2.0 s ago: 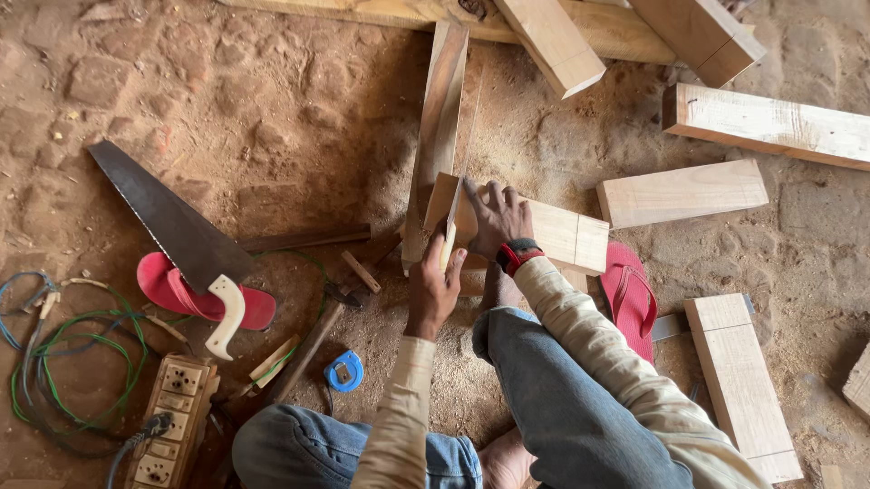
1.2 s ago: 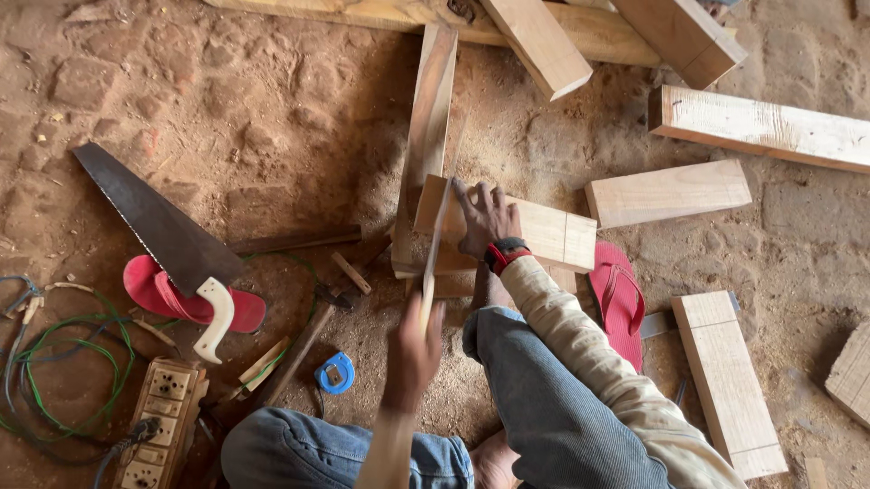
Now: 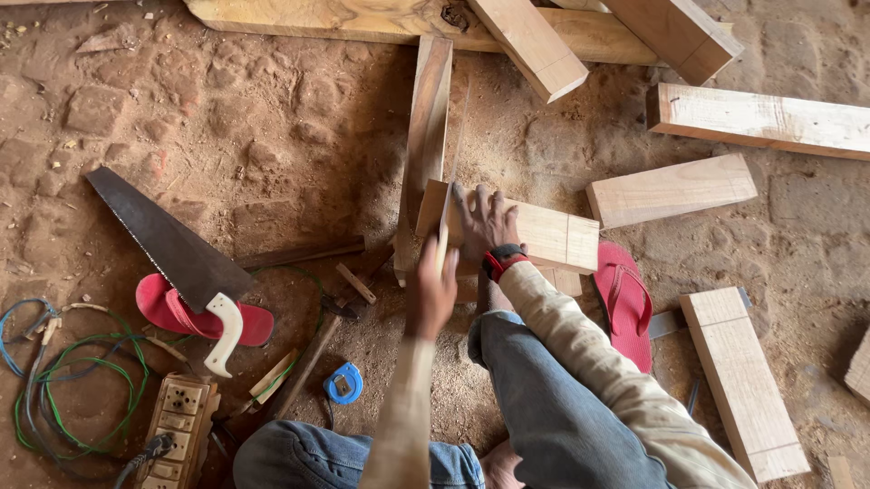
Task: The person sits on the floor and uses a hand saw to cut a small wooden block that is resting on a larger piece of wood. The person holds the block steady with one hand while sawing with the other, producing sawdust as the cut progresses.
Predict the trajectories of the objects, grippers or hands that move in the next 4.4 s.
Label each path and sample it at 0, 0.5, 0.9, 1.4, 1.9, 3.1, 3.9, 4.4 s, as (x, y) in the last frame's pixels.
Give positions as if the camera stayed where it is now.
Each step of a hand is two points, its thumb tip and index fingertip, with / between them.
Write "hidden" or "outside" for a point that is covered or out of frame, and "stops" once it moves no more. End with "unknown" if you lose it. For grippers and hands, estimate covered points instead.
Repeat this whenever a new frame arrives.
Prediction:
hand saw with wooden handle: (447, 201) (426, 291) (445, 206) (441, 219) (424, 303) (437, 230) (424, 291) (449, 180)
left hand: (452, 251)/(446, 237) (419, 405)/(402, 374) (449, 263)/(441, 249) (446, 278)/(440, 263) (414, 418)/(397, 385) (436, 308)/(429, 287) (420, 389)/(410, 369) (450, 247)/(441, 242)
right hand: (466, 239)/(462, 187) (460, 246)/(463, 188) (462, 244)/(463, 188) (465, 230)/(460, 180) (466, 231)/(462, 185) (469, 211)/(459, 175) (468, 232)/(461, 186) (476, 239)/(465, 186)

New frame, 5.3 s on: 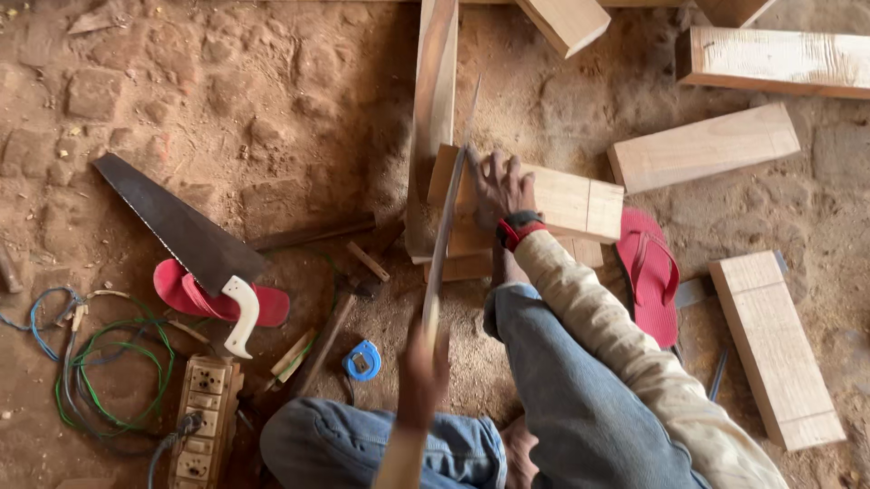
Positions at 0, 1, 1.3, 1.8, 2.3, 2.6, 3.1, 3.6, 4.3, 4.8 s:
hand saw with wooden handle: (444, 231) (444, 261) (458, 176) (451, 194) (429, 298) (459, 153) (436, 258) (431, 268) (436, 246) (461, 143)
left hand: (443, 330)/(435, 309) (440, 337)/(428, 307) (458, 254)/(450, 242) (454, 269)/(451, 269) (419, 416)/(401, 386) (459, 222)/(449, 219) (427, 369)/(413, 337) (429, 358)/(426, 356) (427, 352)/(423, 340) (458, 215)/(445, 203)
right hand: (489, 180)/(473, 146) (491, 179)/(478, 145) (491, 191)/(477, 145) (488, 179)/(474, 141) (487, 188)/(477, 149) (480, 199)/(475, 148) (496, 176)/(482, 137) (486, 170)/(471, 145) (486, 172)/(471, 140) (476, 196)/(473, 145)

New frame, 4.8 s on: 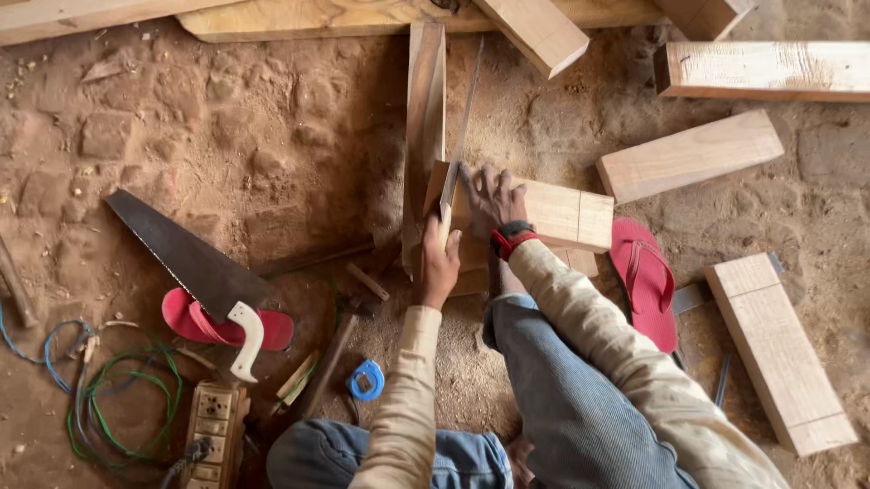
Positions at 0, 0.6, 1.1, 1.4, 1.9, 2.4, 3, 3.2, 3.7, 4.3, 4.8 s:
hand saw with wooden handle: (454, 163) (443, 233) (429, 307) (450, 189) (423, 298) (440, 228) (456, 169) (435, 257) (454, 183) (425, 306) (424, 293)
left hand: (455, 232)/(442, 221) (446, 315)/(441, 298) (425, 432)/(405, 398) (450, 261)/(447, 261) (409, 420)/(404, 411) (439, 313)/(436, 309) (456, 230)/(446, 224) (435, 347)/(431, 340) (455, 244)/(448, 246) (409, 408)/(405, 391) (397, 417)/(387, 393)
right hand: (473, 213)/(467, 164) (484, 193)/(468, 161) (482, 198)/(471, 163) (490, 193)/(475, 153) (486, 200)/(474, 166) (481, 195)/(471, 164) (475, 207)/(470, 167) (479, 198)/(470, 163) (478, 201)/(473, 168) (478, 195)/(471, 154) (482, 214)/(469, 158)

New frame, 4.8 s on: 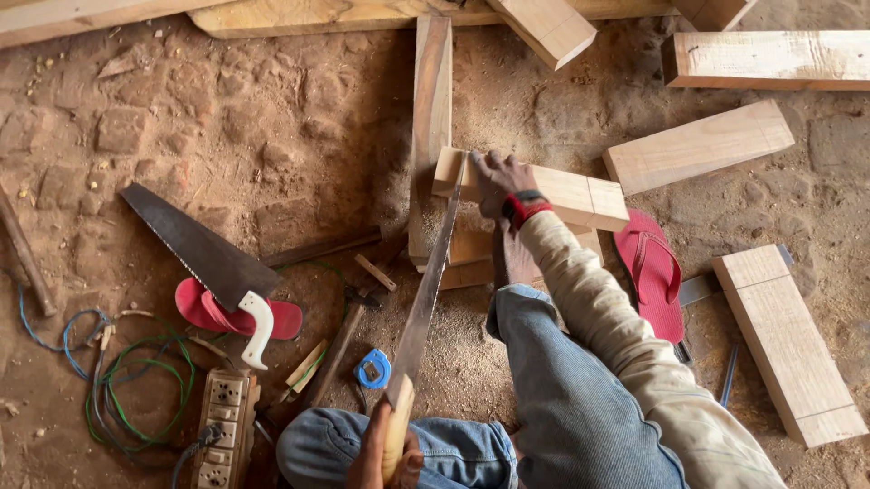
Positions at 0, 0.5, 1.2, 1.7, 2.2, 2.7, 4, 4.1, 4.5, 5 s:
hand saw with wooden handle: (431, 285) (429, 296) (439, 242) (459, 173) (423, 294) (449, 195) (440, 263) (453, 206) (428, 291) (464, 163)
left hand: (404, 407)/(394, 384) (413, 415)/(394, 382) (443, 348)/(429, 317) (462, 233)/(445, 204) (406, 413)/(387, 383) (455, 253)/(436, 221) (435, 352)/(420, 321) (454, 268)/(438, 241) (417, 388)/(400, 353) (463, 222)/(447, 195)
right hand: (489, 208)/(475, 152) (487, 206)/(482, 159) (477, 197)/(477, 151) (480, 192)/(479, 153) (487, 188)/(473, 160) (484, 177)/(480, 143) (495, 193)/(487, 148) (496, 201)/(491, 152) stops

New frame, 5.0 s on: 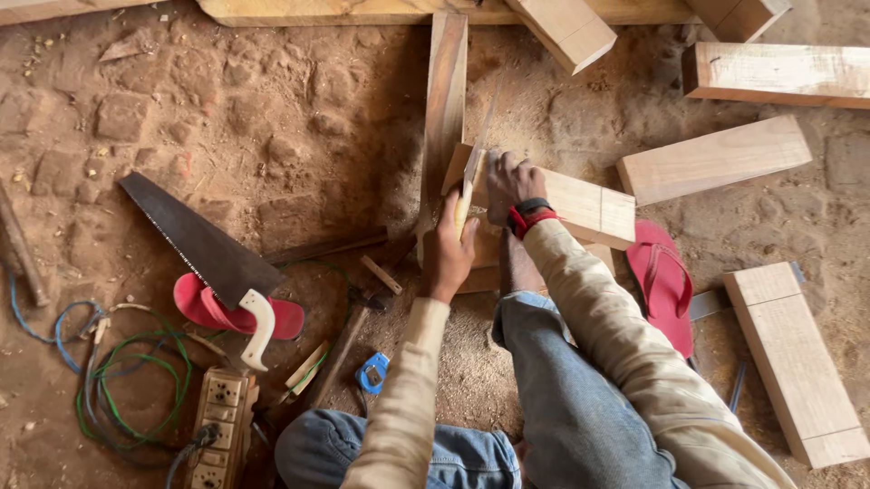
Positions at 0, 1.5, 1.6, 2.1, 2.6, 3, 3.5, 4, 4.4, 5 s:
hand saw with wooden handle: (476, 166) (459, 218) (472, 174) (419, 316) (409, 328) (378, 375) (279, 318) (285, 320) (332, 303) (434, 291)
small wooden block with pencil lines: (541, 197) (540, 196) (541, 197) (541, 191) (543, 191) (543, 188) (537, 189) (540, 225) (541, 212) (534, 203)
left hand: (473, 227)/(457, 198) (457, 279)/(445, 247) (469, 234)/(454, 203) (386, 429)/(364, 387) (363, 441)/(339, 394) (308, 458)/(267, 414) (288, 450)/(238, 420) (324, 442)/(276, 409) (361, 432)/(326, 401) (426, 408)/(406, 378)
right hand: (499, 203)/(497, 155) (500, 206)/(500, 152) (501, 208)/(500, 152) (499, 203)/(498, 148) (502, 202)/(497, 144) (499, 204)/(495, 153) (489, 213)/(511, 151) (487, 227)/(512, 191) (488, 221)/(502, 168) (486, 218)/(496, 156)

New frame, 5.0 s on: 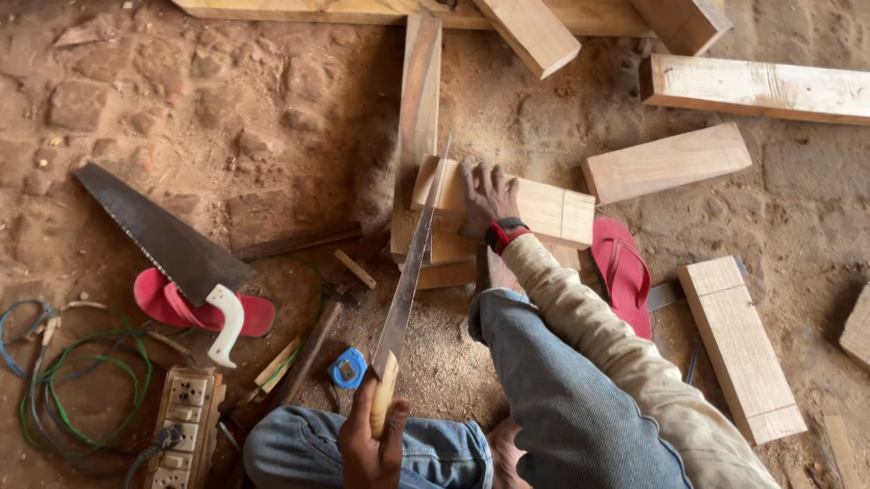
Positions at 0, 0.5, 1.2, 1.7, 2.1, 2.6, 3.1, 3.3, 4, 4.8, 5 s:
hand saw with wooden handle: (408, 285) (416, 264) (408, 295) (412, 329) (410, 332) (417, 266) (415, 273) (371, 338) (275, 303) (367, 271) (375, 278)
small wooden block with pencil lines: (504, 202) (505, 203) (502, 199) (499, 200) (501, 201) (504, 201) (504, 197) (503, 191) (475, 194) (609, 241) (731, 299)
left hand: (400, 401)/(380, 372) (412, 363)/(397, 337) (400, 413)/(371, 374) (400, 433)/(382, 391) (393, 447)/(382, 409) (409, 352)/(399, 327) (397, 375)/(386, 348) (330, 427)/(315, 400) (284, 392)/(264, 379) (355, 375)/(366, 373) (367, 376)/(377, 373)
right hand: (459, 217)/(468, 156) (470, 191)/(459, 155) (460, 206)/(460, 163) (462, 189)/(452, 161) (466, 189)/(459, 156) (467, 200)/(459, 162) (465, 177)/(456, 157) (460, 187)/(456, 154) (499, 226)/(514, 171) (609, 311)/(662, 260) (689, 353)/(759, 331)

